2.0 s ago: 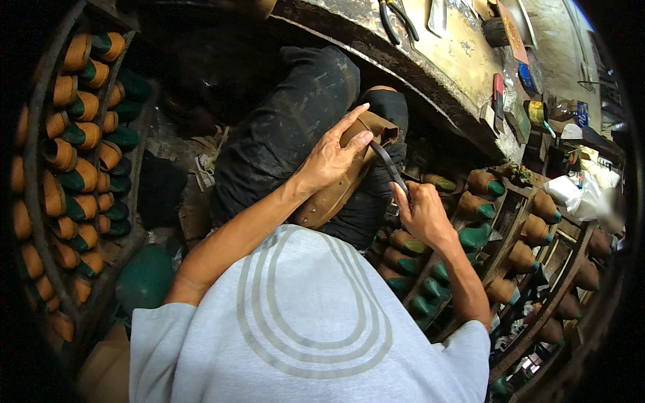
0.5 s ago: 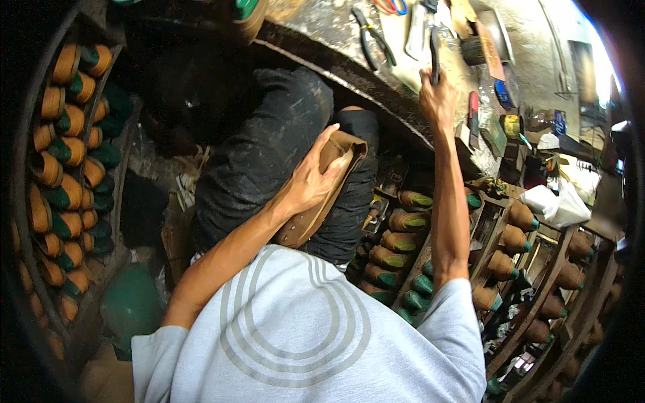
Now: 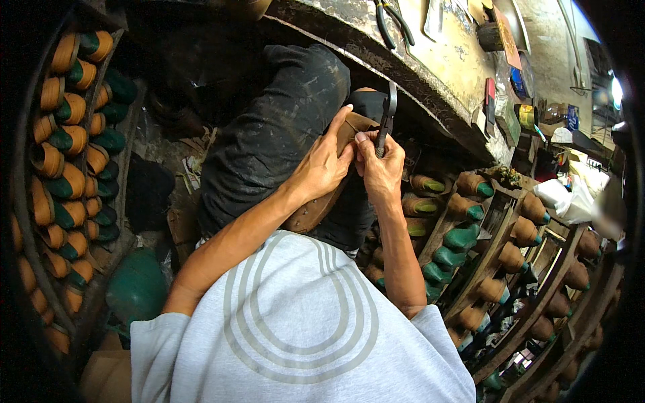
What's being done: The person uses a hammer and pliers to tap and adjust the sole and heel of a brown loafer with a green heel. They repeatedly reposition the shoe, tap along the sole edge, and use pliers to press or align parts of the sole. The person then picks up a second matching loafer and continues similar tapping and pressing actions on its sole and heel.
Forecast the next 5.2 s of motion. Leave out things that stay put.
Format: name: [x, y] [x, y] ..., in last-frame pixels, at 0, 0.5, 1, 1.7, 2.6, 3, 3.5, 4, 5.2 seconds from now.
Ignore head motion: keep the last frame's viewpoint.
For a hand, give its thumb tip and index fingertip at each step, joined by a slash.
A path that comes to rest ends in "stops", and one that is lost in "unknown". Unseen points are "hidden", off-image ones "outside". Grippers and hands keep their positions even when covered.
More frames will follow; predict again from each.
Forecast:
brown leather loafer with tacked underside: [328, 181] [325, 176] [326, 174] [335, 141] [312, 116] [318, 117] [333, 116] [335, 115] [335, 109]
steel lasting pliers with hammer head: [386, 121] [379, 126] [406, 130] [426, 148] [316, 143] [323, 154] [352, 195] [461, 71] [378, 90]
left hand: [350, 146]/[348, 104] [349, 139]/[343, 104] [350, 141]/[344, 107] [329, 112]/[300, 56] [287, 114]/[280, 75] [289, 122]/[291, 78] [331, 112]/[312, 77] [329, 105]/[313, 73] [335, 106]/[318, 75]
right hand: [359, 132]/[356, 140] [359, 142]/[352, 153] [380, 167]/[373, 177] [396, 180]/[412, 184] [303, 160]/[280, 165] [319, 180]/[328, 187] [340, 209]/[336, 227] [445, 78]/[448, 79] [355, 103]/[355, 110]

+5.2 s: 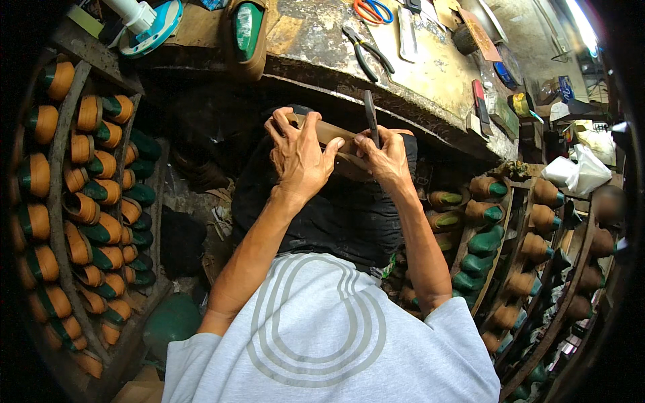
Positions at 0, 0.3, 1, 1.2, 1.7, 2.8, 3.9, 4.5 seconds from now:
steel lasting pliers with hammer head: [372, 121] [381, 126] [357, 150] [356, 154] [324, 182] [432, 75] [365, 118] [371, 137]
left hand: [338, 143]/[318, 119] [335, 141]/[315, 119] [335, 141]/[317, 120] [326, 139]/[317, 103] [308, 138]/[294, 116] [320, 141]/[302, 123] [325, 140]/[307, 120] [324, 138]/[305, 118]
right hand: [355, 137]/[356, 143] [366, 137]/[363, 141] [341, 174]/[344, 179] [345, 174]/[353, 176] [320, 202]/[306, 198] [419, 92]/[422, 93] [345, 132]/[344, 135] [353, 145]/[346, 156]

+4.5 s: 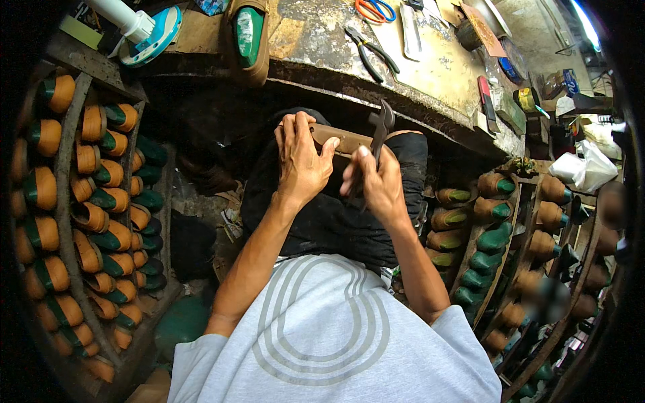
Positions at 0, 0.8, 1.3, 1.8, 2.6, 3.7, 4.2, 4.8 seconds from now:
brown leather loafer with tacked underside: [343, 144] [344, 152] [344, 153] [354, 161] [349, 158] [336, 146] [344, 153] [338, 146]
steel lasting pliers with hammer head: [378, 139] [374, 148] [337, 189] [345, 183] [434, 64] [364, 141] [376, 135] [421, 115]
left hand: [331, 141]/[312, 122] [324, 139]/[309, 119] [289, 113]/[311, 112] [330, 134]/[322, 131] [330, 144]/[318, 129] [332, 147]/[323, 126] [326, 150]/[317, 125] [307, 120]/[315, 103]
right hand: [360, 148]/[353, 159] [349, 158]/[343, 167] [328, 208]/[316, 219] [344, 210]/[355, 210] [433, 71]/[437, 64] [344, 156]/[344, 152] [351, 169]/[347, 162] [398, 130]/[402, 127]

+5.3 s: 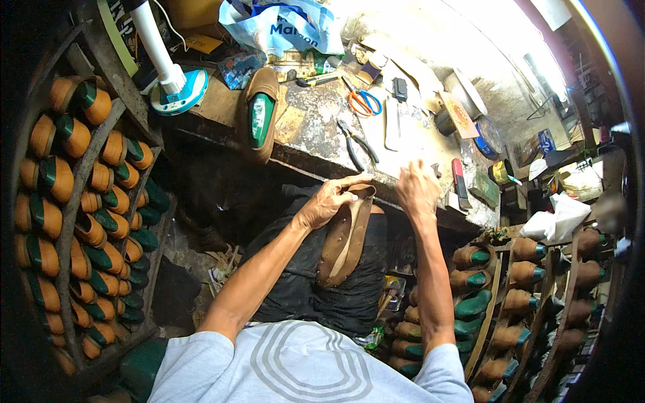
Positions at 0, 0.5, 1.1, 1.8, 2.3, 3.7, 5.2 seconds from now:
brown leather loafer with tacked underside: [346, 236] [327, 232] [335, 233] [335, 237] [330, 233] [342, 242] [346, 242]
steel lasting pliers with hammer head: [433, 173] [428, 185] stops
black and yellow handled pliers: [355, 143] [378, 154] [353, 255] [369, 200] [329, 135] stops
red-handled leather knife: [460, 182] [460, 182] [460, 182] [460, 182] [460, 182] [378, 245] [387, 237]
left hand: [355, 201]/[370, 178] [338, 200]/[350, 175] [339, 205]/[360, 177] [348, 203]/[364, 181] [342, 188]/[345, 181] [366, 192]/[367, 190] [372, 184]/[369, 181]
right hand: [403, 174]/[409, 173] [375, 139]/[377, 146] [355, 251]/[349, 266] [376, 217]/[383, 212] [395, 152]/[403, 146] [380, 251]/[369, 240] [386, 238]/[378, 227]

